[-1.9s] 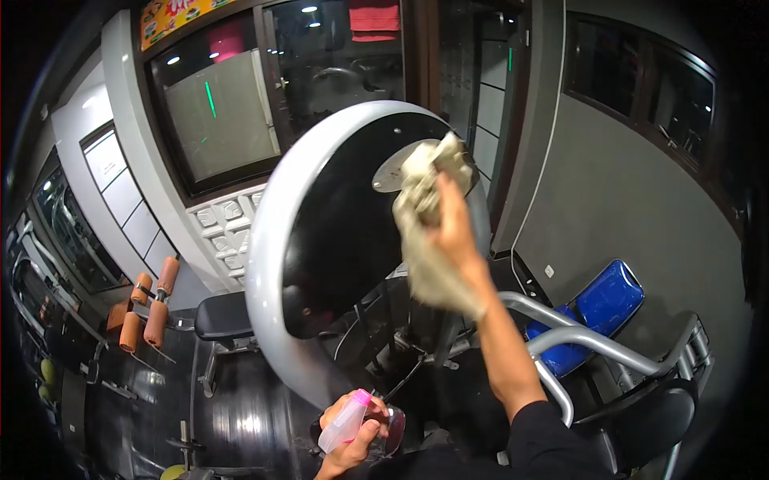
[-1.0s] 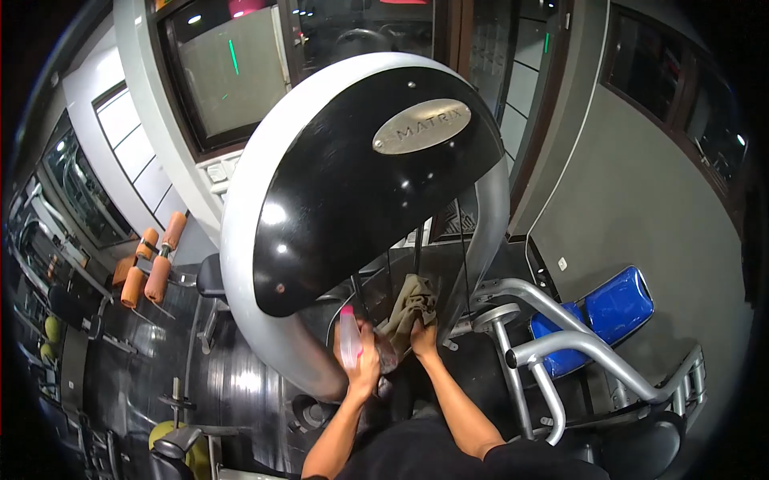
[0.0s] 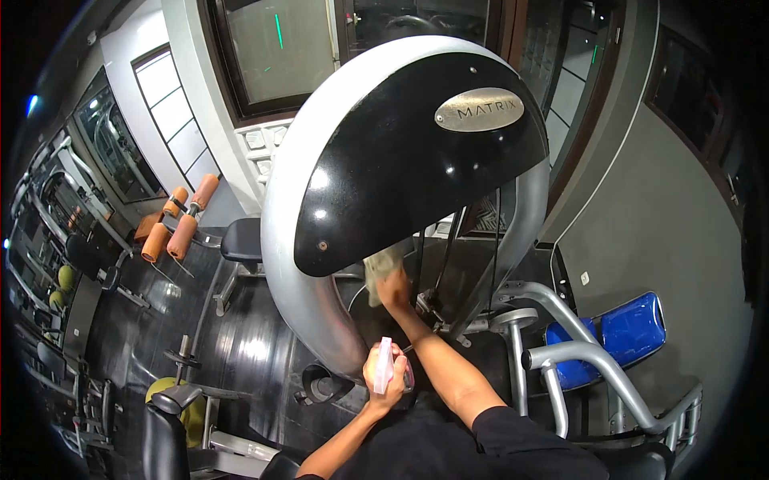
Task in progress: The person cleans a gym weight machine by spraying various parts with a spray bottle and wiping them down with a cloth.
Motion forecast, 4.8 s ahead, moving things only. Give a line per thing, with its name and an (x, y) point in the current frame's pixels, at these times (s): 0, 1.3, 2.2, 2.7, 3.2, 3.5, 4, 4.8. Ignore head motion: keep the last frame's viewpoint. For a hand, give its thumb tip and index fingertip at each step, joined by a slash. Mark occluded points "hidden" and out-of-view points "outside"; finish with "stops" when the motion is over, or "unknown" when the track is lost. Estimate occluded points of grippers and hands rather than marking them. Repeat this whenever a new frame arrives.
clear spray bottle with pink nozzle: (392, 370) (386, 396) (387, 394) (397, 393) (407, 397) (406, 400) (404, 393) (405, 392)
beige cleaning cloth: (382, 268) (366, 245) (469, 208) (444, 247) (448, 200) (449, 240) (447, 232) (453, 217)
left hand: (402, 355)/(395, 350) (399, 386)/(393, 378) (397, 384)/(392, 378) (412, 385)/(408, 379) (427, 390)/(421, 382) (426, 395)/(421, 386) (423, 387)/(418, 379) (421, 385)/(417, 378)
right hand: (377, 273)/(389, 254) (378, 220)/(378, 205) (463, 196)/(475, 186) (441, 234)/(446, 227) (451, 192)/(462, 178) (447, 233)/(446, 227) (445, 228)/(453, 215) (459, 209)/(463, 187)

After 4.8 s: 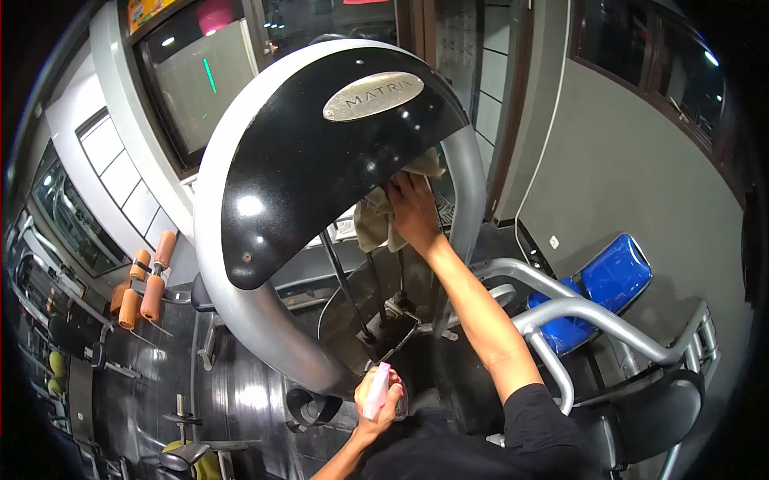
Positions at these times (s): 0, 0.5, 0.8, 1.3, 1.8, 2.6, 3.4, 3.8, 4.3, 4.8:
clear spray bottle with pink nozzle: (384, 394) (381, 404) (408, 351) (450, 252) (447, 246) (444, 258) (437, 261) (434, 265) (439, 274) (431, 293)
beige cleaning cloth: (384, 210) (401, 258) (469, 280) (505, 294) (481, 140) (468, 157) (468, 182) (449, 174) (473, 142) (468, 237)
left hand: (397, 383)/(393, 376) (391, 391)/(387, 382) (423, 336)/(420, 325) (460, 220)/(456, 226) (455, 223)/(449, 224) (452, 239)/(445, 240) (447, 246)/(440, 245) (442, 249)/(434, 247) (447, 256)/(439, 254) (437, 274)/(432, 271)
right hand: (390, 201)/(388, 178) (406, 262)/(406, 247) (469, 286)/(475, 273) (511, 290)/(514, 285) (463, 153)/(480, 131) (455, 180)/(456, 166) (458, 191)/(460, 173) (448, 175)/(447, 164) (459, 163)/(465, 147) (469, 239)/(474, 236)

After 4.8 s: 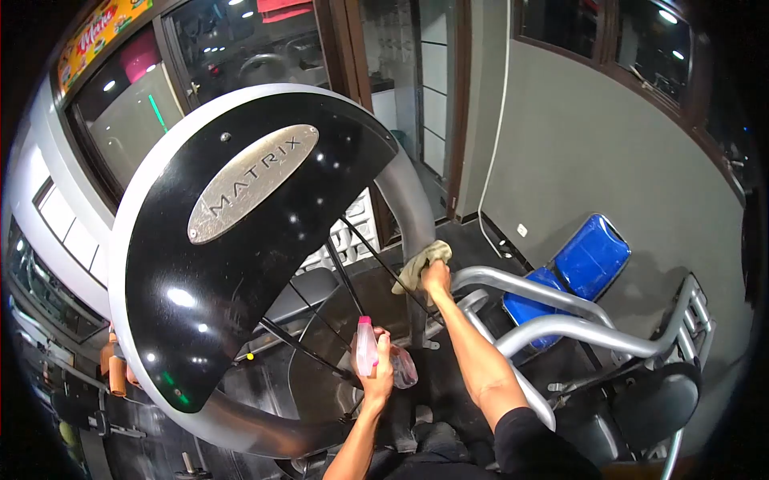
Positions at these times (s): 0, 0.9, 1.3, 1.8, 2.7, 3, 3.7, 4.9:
clear spray bottle with pink nozzle: (380, 355) outside outside outside (454, 478) (448, 474) (449, 476) (442, 471)
beige cleaning cloth: (422, 265) (528, 443) outside outside (531, 454) (531, 450) (502, 469) (513, 458)
left hand: (383, 336)/(378, 330) outside/(418, 479) outside outside outside/(472, 475) (465, 475)/(465, 469) (465, 476)/(466, 471) (457, 472)/(458, 468)
right hand: (423, 268)/(429, 262) (539, 448)/(555, 428) outside outside (506, 463)/(524, 449) (501, 462)/(510, 449) (488, 472)/(504, 461) (491, 470)/(496, 457)

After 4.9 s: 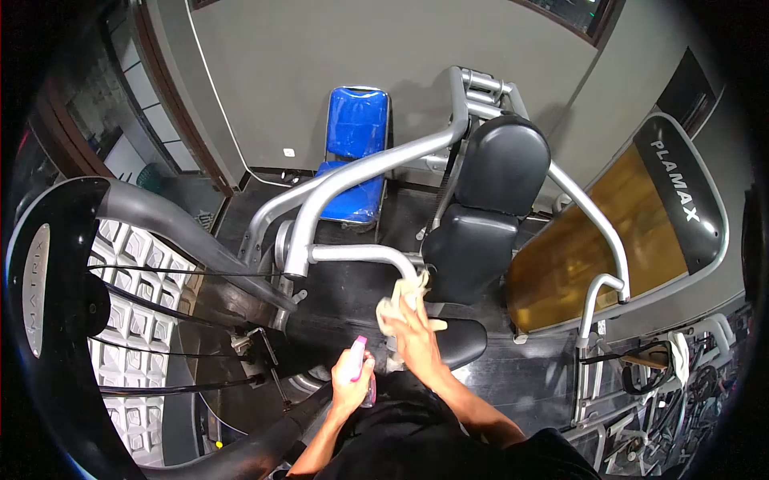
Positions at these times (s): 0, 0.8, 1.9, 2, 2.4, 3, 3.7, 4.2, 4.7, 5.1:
clear spray bottle with pink nozzle: (361, 370) (341, 369) (371, 437) (372, 439) (375, 439) (375, 424) (349, 348) (311, 332) (312, 335) (305, 342)
beige cleaning cloth: (404, 307) (409, 327) (398, 361) (398, 360) (389, 365) (407, 366) (361, 236) (363, 246) (386, 267) (365, 271)
left hand: (372, 359)/(368, 356) (347, 357)/(340, 346) (375, 425)/(366, 420) (375, 426)/(367, 421) (379, 426)/(371, 423) (385, 414)/(376, 409) (363, 339)/(356, 332) (322, 322)/(314, 314) (323, 325)/(318, 319) (313, 333)/(308, 328)
right hand: (401, 332)/(388, 320) (387, 350)/(386, 345) (407, 336)/(394, 341) (410, 338)/(394, 340) (409, 335)/(392, 346) (419, 336)/(407, 339) (357, 253)/(342, 239) (366, 272)/(356, 262) (364, 232)/(361, 252) (338, 246)/(331, 256)

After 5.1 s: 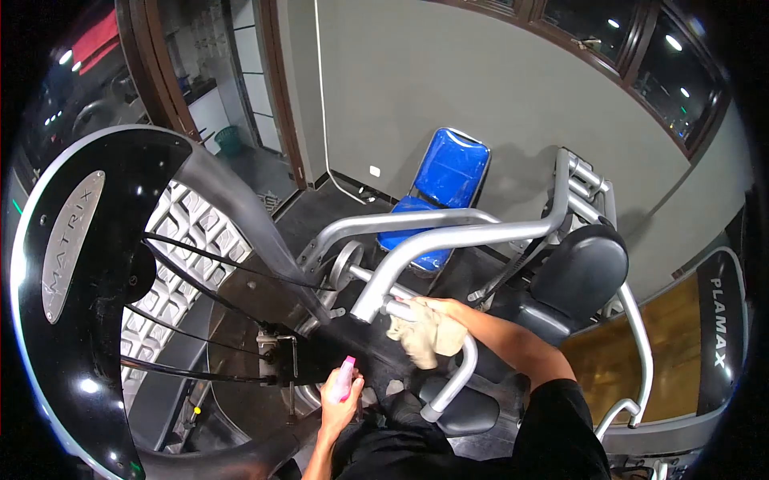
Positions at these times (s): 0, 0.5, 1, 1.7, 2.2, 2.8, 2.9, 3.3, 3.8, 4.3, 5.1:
clear spray bottle with pink nozzle: (347, 385) (343, 379) (347, 368) (341, 366) (354, 347) (329, 362) (326, 362) (327, 369) (327, 368) (338, 367) (329, 379)
beige cleaning cloth: (425, 332) (461, 355) (454, 322) (392, 355) (418, 369) (357, 298) (363, 307) (365, 307) (380, 292) (369, 302) (353, 312)
left hand: (360, 380)/(355, 373) (356, 375)/(351, 368) (362, 362)/(355, 358) (353, 358)/(347, 355) (368, 337)/(360, 337) (341, 351)/(337, 354) (337, 353)/(335, 356) (339, 360)/(335, 362) (340, 360)/(336, 358) (350, 359)/(346, 358) (339, 367)/(335, 365)
right hand: (408, 299)/(398, 307) (472, 322)/(451, 333) (453, 342)/(446, 315) (409, 350)/(395, 337) (439, 367)/(430, 358) (364, 319)/(350, 305) (375, 300)/(362, 283) (379, 303)/(367, 286) (401, 287)/(397, 267) (373, 305)/(367, 283) (356, 321)/(343, 316)

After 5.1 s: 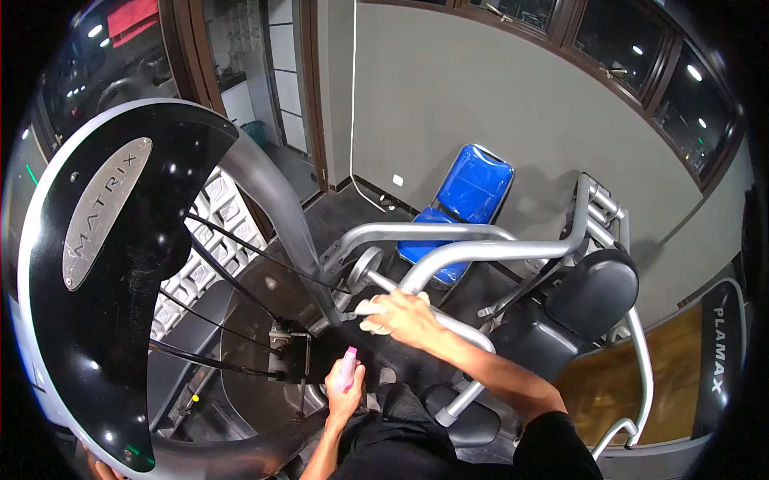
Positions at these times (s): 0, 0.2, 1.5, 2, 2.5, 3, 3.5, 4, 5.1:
clear spray bottle with pink nozzle: (351, 377) (353, 376) (368, 354) (372, 346) (378, 341) (385, 333) (368, 297) (364, 281) (366, 258)
beige cleaning cloth: (382, 313) (389, 310) (445, 243) (450, 245) (467, 244) (441, 260) (450, 256) (439, 247) (446, 247)
left hand: (363, 365)/(359, 364) (366, 366)/(362, 363) (384, 346)/(379, 342) (386, 338)/(382, 335) (393, 334)/(390, 329) (399, 326)/(396, 319) (386, 293)/(384, 289) (382, 282)/(382, 276) (376, 250)/(377, 246)
right hand: (384, 322)/(372, 316) (369, 336)/(364, 322) (440, 256)/(435, 250) (453, 255)/(448, 244) (463, 248)/(461, 238) (442, 268)/(441, 258) (444, 267)/(446, 256) (438, 257)/(432, 250) (414, 262)/(416, 258)

